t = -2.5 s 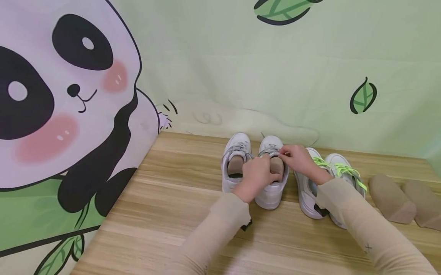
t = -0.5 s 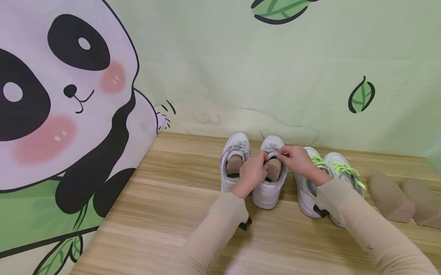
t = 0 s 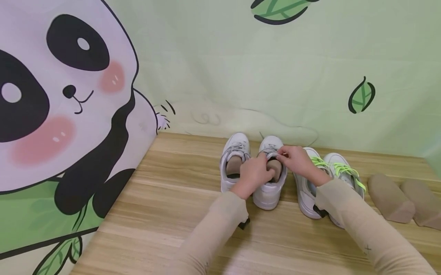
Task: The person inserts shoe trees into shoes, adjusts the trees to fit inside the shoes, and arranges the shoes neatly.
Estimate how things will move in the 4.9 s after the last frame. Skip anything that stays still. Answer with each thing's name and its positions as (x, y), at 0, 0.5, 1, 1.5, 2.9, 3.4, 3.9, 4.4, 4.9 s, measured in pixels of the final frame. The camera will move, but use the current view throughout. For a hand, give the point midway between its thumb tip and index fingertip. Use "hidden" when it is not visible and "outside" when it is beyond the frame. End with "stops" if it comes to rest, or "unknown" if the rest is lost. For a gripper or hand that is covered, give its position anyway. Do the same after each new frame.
left hand: (262, 165) (270, 166) (267, 158) stops
right hand: (271, 155) (271, 155) (271, 155) (272, 156) (273, 160) stops

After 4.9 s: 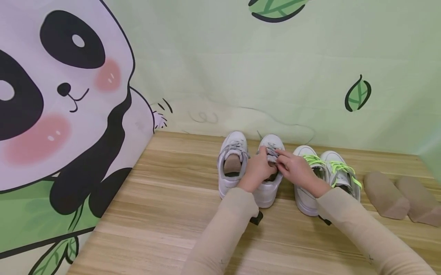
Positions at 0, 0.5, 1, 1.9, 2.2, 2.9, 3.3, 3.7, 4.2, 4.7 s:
left hand: (264, 158) (260, 159) (258, 159) (261, 160) (263, 161) (270, 163) (277, 165) (285, 169) (293, 174) (296, 175)
right hand: (271, 162) (270, 162) (272, 162) (281, 160) (287, 159) (298, 160) (303, 159) (311, 158) (318, 158) (324, 160)

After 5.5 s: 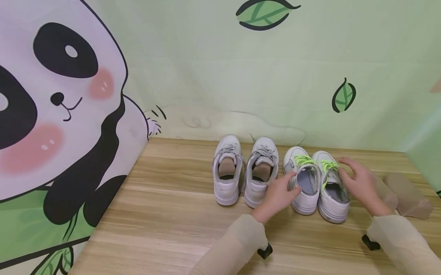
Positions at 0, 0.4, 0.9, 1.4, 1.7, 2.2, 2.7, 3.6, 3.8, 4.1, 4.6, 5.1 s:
left hand: (290, 176) (290, 177) (291, 179) (291, 180) (290, 181) (290, 182) (290, 181) (291, 174) (293, 171) (294, 170) (295, 167) (295, 166)
right hand: (327, 162) (333, 164) (340, 167) (347, 170) (347, 171) (356, 175) (360, 178) (360, 181) (360, 181) (361, 183) (363, 186) unknown

